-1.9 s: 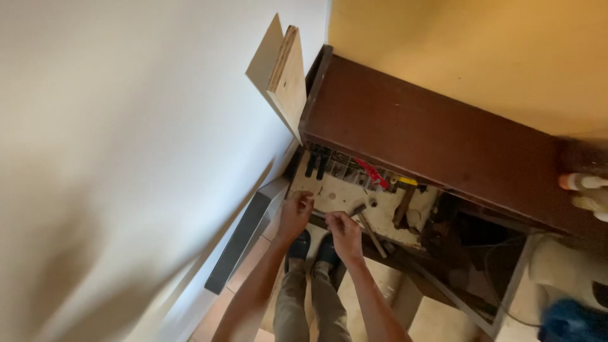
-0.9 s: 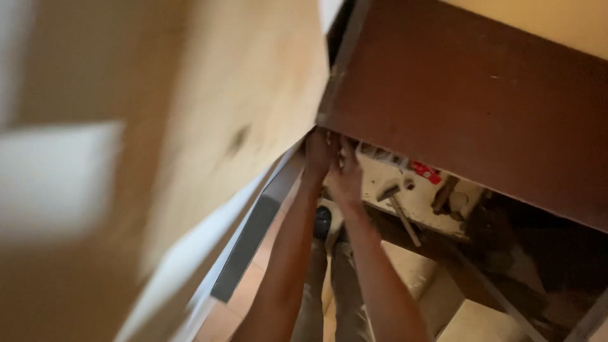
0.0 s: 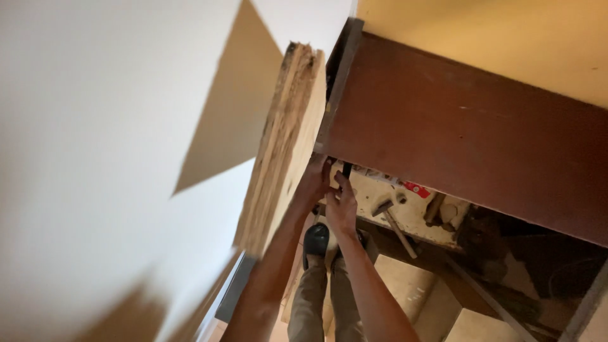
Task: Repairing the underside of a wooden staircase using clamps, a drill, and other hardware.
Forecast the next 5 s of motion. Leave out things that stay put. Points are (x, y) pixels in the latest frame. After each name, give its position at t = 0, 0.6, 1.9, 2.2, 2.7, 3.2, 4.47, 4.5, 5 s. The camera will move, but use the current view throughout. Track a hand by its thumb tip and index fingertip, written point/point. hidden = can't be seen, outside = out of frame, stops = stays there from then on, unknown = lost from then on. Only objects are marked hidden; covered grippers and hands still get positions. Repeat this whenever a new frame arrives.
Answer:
black spring clamp with orange tips: (329, 167) (338, 250) outside outside outside outside outside outside outside
left hand: (329, 160)/(335, 154) (342, 252)/(345, 242) unknown
right hand: (331, 187)/(340, 171) (338, 264)/(342, 244) outside unknown

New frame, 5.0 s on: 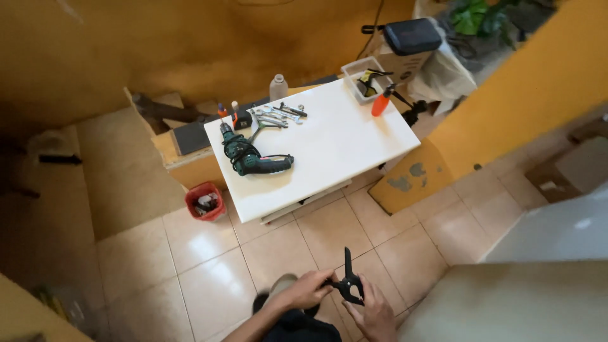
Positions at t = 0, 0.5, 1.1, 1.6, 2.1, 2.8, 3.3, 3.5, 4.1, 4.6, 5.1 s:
black spring clamp with orange tips: (349, 280) (355, 211) (327, 160) (296, 122) (283, 114) (284, 119) (284, 119) (284, 119) hidden hidden hidden
left hand: (333, 289)/(334, 282) (344, 207)/(345, 203) (315, 150)/(304, 139) (308, 133)/(293, 118) (298, 124)/(283, 108) (306, 156)/(298, 148) (323, 176)/(322, 181) (338, 214)/(338, 219) (380, 336)/(389, 341) outside outside
right hand: (344, 300)/(361, 272) (355, 220)/(361, 195) (324, 161)/(331, 144) (294, 119)/(300, 109) (283, 111)/(285, 95) (316, 131)/(314, 126) (321, 169)/(321, 165) (324, 194)/(329, 184) (352, 321)/(350, 308) outside outside

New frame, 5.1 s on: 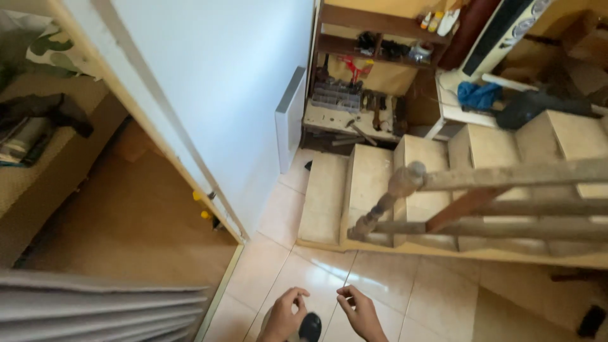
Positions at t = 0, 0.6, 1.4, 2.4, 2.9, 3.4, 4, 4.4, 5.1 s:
left hand: (302, 302)/(305, 294) (294, 194)/(295, 187) (334, 107)/(342, 104) (349, 29)/(354, 25) (342, 4)/(346, 1) (339, 26)/(339, 27) (330, 47)/(326, 50) (330, 47)/(328, 49) (330, 40)/(332, 42)
right hand: (339, 298)/(340, 294) (319, 190)/(320, 189) (355, 103)/(353, 105) (377, 19)/(375, 22) (364, 12)/(363, 16) (343, 45)/(343, 50) (327, 34)/(331, 37) (328, 30)/(331, 33) (330, 28)/(330, 28)

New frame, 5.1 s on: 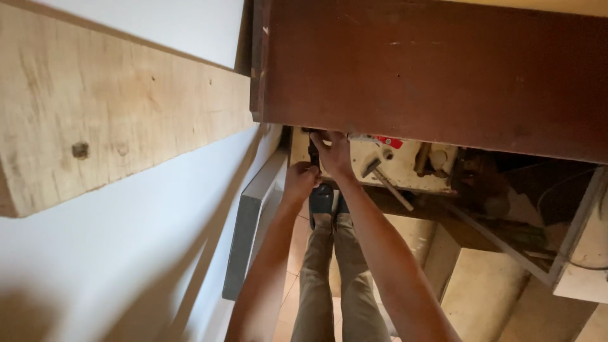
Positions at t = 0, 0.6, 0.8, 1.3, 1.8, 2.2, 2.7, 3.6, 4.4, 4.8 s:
black spring clamp with red tips: (314, 152) (311, 142) (311, 147) (316, 190) (335, 278) outside outside outside outside outside
left hand: (316, 167)/(319, 171) (321, 158)/(317, 150) (316, 163)/(316, 156) (304, 205)/(312, 206) outside outside outside outside outside outside
right hand: (314, 135)/(317, 123) (312, 126)/(311, 121) (311, 131)/(313, 126) (316, 182)/(323, 172) outside outside outside outside outside outside

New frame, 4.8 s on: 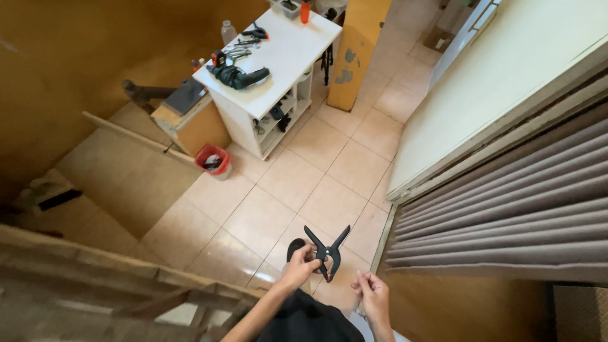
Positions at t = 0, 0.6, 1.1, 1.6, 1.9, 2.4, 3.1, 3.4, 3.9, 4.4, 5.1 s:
black spring clamp with red tips: (328, 252) (323, 161) (339, 75) (327, 3) outside outside outside outside outside outside outside
left hand: (321, 261)/(323, 252) (315, 162)/(318, 154) (333, 69)/(333, 65) outside outside outside outside outside outside outside outside
right hand: (361, 275)/(356, 283) (326, 167)/(325, 165) (346, 73)/(346, 71) outside outside outside outside outside outside outside outside

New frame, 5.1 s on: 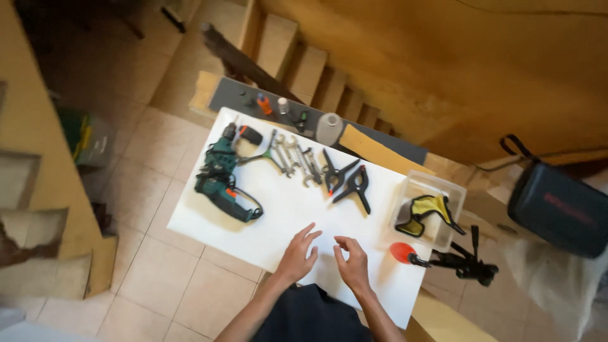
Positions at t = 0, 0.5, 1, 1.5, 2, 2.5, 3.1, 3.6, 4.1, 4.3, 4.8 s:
left hand: (317, 249)/(320, 232) (242, 314)/(244, 297) outside outside outside outside outside outside outside outside outside
right hand: (337, 245)/(339, 236) (275, 285)/(271, 276) outside outside outside outside outside outside outside outside outside

